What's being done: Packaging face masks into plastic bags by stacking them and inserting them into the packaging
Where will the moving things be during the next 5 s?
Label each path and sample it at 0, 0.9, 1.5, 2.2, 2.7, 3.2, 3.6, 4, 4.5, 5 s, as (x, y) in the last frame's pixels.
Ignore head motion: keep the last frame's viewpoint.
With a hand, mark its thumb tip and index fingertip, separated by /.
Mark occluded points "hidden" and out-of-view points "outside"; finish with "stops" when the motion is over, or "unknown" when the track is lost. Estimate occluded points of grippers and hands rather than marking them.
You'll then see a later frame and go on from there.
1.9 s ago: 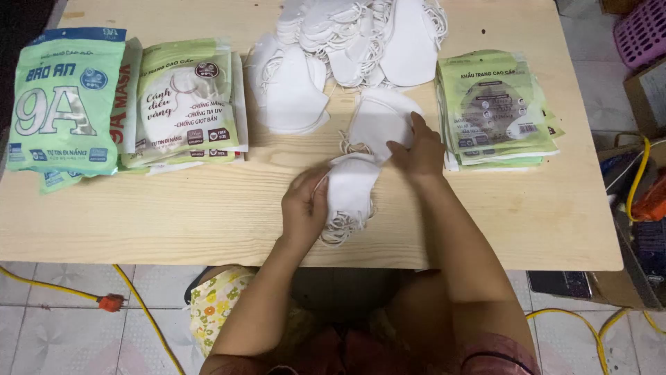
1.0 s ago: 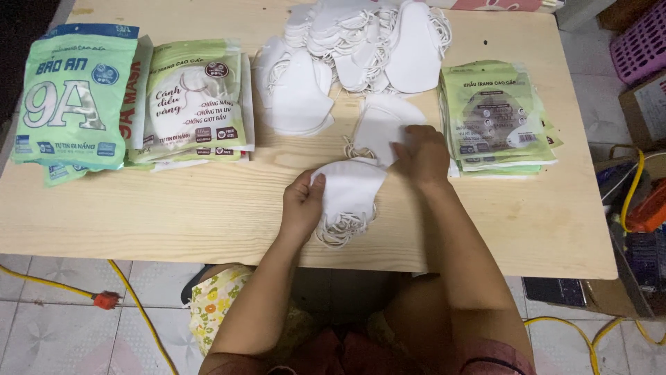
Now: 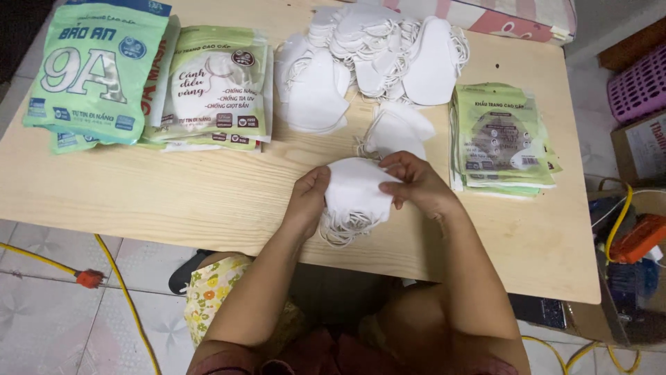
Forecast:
white face mask: (395, 133) (391, 138) (364, 189) hidden hidden hidden hidden hidden hidden hidden
white face mask: hidden hidden (392, 134) (392, 134) (387, 137) (376, 184) hidden hidden hidden hidden
white face mask: hidden hidden hidden hidden hidden (389, 129) (389, 129) (385, 137) (388, 167) hidden
left hand: (323, 171)/(336, 174) (331, 175)/(342, 173) (330, 172)/(342, 172) (343, 168)/(349, 171) (343, 177)/(351, 182) (339, 172)/(350, 177) (343, 177)/(349, 180) (343, 177)/(349, 181) (340, 176)/(349, 179) (346, 180)/(351, 180)
right hand: (382, 188)/(382, 164) (414, 148)/(423, 143) (389, 169)/(392, 157) (410, 148)/(417, 144) (410, 142)/(414, 141) (400, 168)/(401, 160) (403, 143)/(411, 139) (404, 145)/(412, 144) (413, 152)/(419, 147) (400, 151)/(415, 139)

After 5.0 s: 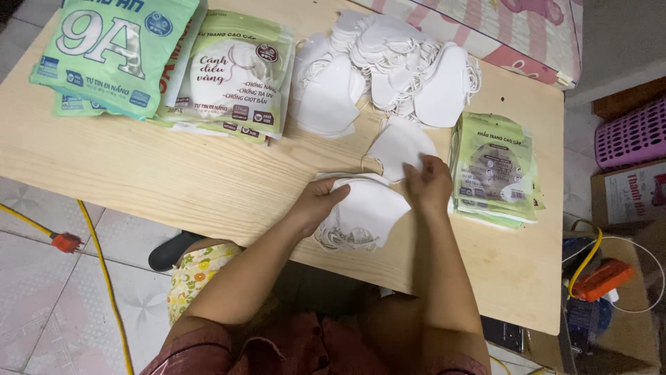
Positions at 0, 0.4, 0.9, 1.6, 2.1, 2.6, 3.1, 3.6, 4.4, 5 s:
stack of white face masks: (363, 210) (362, 210) (363, 209) (328, 163) (351, 188) (347, 191) (353, 190) (351, 188) (352, 193) (351, 194)
white face mask: (400, 149) (409, 147) (370, 204) hidden hidden hidden hidden hidden hidden hidden
left hand: (351, 188)/(355, 189) (349, 189)/(354, 188) (351, 185)/(356, 187) (295, 147)/(302, 138) (328, 166)/(331, 157) (334, 171)/(339, 164) (329, 166)/(337, 161) (328, 166)/(337, 162) (328, 169)/(337, 166) (342, 169)/(324, 143)
right hand: (405, 167)/(421, 159) (438, 154)/(441, 152) (388, 192)/(389, 188) (349, 211)/(366, 170) (409, 167)/(444, 143) (414, 163)/(425, 160) (371, 182)/(376, 176) (373, 183)/(387, 171) (383, 184)/(389, 184) (362, 181)/(380, 161)

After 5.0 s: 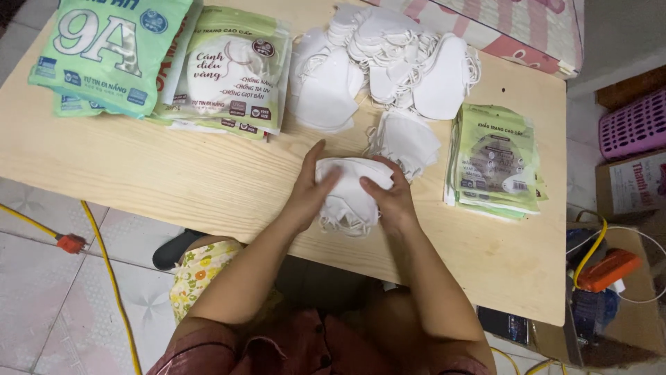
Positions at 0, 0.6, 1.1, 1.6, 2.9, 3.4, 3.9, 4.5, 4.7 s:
stack of white face masks: (351, 191) (351, 209) (353, 194) (359, 193) (355, 184) (358, 197) (357, 180) (339, 204) (341, 206)
left hand: (340, 165)/(322, 140) (335, 165)/(346, 170) (316, 159)/(342, 169) (323, 165)/(338, 154) (342, 180)/(346, 163) (357, 202)/(357, 163) (351, 182)/(332, 147) (331, 162)/(341, 179) (332, 164)/(341, 182)
right hand: (361, 178)/(379, 157) (359, 206)/(362, 187) (360, 207)/(361, 190) (360, 202)/(365, 189) (394, 184)/(402, 163) (360, 201)/(361, 180) (365, 195)/(373, 190) (369, 205)/(360, 194) (368, 204)/(362, 192)

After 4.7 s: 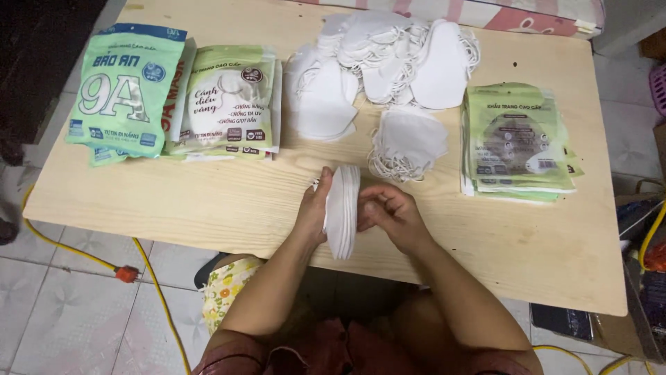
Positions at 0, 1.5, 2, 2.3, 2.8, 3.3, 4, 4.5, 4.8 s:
stack of white face masks: (342, 210) (348, 221) (350, 221) stops

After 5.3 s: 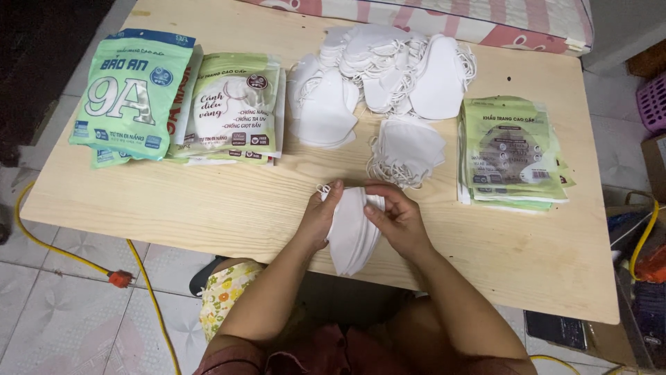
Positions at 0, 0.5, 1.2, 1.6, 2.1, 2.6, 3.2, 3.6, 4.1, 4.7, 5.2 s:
stack of white face masks: (354, 228) (353, 227) (322, 205) (326, 203) (327, 204) (329, 201) (322, 189) (338, 211) (358, 202) (368, 204) (376, 222)
white face mask: hidden (408, 140) (408, 140) (408, 140) (408, 140) (407, 139) (343, 189) hidden hidden hidden hidden
left hand: (342, 180)/(349, 193) (342, 178)/(347, 190) (324, 164)/(341, 182) (284, 177)/(301, 190) (266, 206)/(285, 215) (259, 215)/(282, 221) (327, 166)/(346, 174) (324, 172)/(336, 180) (340, 194)/(313, 160) (350, 216)/(352, 174) (365, 241)/(370, 200)
right hand: (365, 210)/(366, 191) (370, 206)/(368, 185) (399, 166)/(404, 155) (401, 163)/(407, 156) (402, 168)/(407, 158) (410, 173)/(410, 162) (364, 207)/(350, 193) (348, 216)/(337, 217) (381, 202)/(385, 180) (378, 223)/(385, 185) (383, 242)/(387, 209)

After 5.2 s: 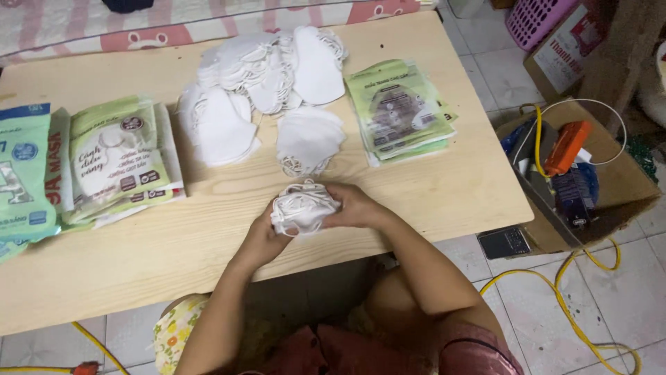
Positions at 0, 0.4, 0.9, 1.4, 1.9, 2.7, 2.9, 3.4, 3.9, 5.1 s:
stack of white face masks: (304, 208) (333, 195) (348, 195) (348, 196) (344, 195) (343, 196) (303, 218) (278, 232) (250, 243) (240, 246)
light green plastic mask bag: (396, 106) (396, 106) (404, 107) (400, 109) (273, 120) (229, 241) (226, 240) (218, 241) (230, 244) (252, 243)
left hand: (300, 230)/(292, 191) (318, 204)/(318, 166) (376, 93)/(369, 76) (378, 87)/(381, 84) (249, 142)/(257, 141) (281, 236)/(259, 217) (264, 239)/(259, 223) (242, 236)/(242, 230) (266, 246)/(259, 231) (288, 290)/(278, 241)
right hand: (315, 224)/(310, 194) (342, 207)/(337, 190) (356, 204)/(347, 193) (352, 202)/(344, 196) (352, 204)/(346, 192) (348, 208)/(350, 195) (308, 227)/(306, 212) (287, 241)/(287, 227) (264, 253)/(266, 241) (269, 243)/(270, 217)

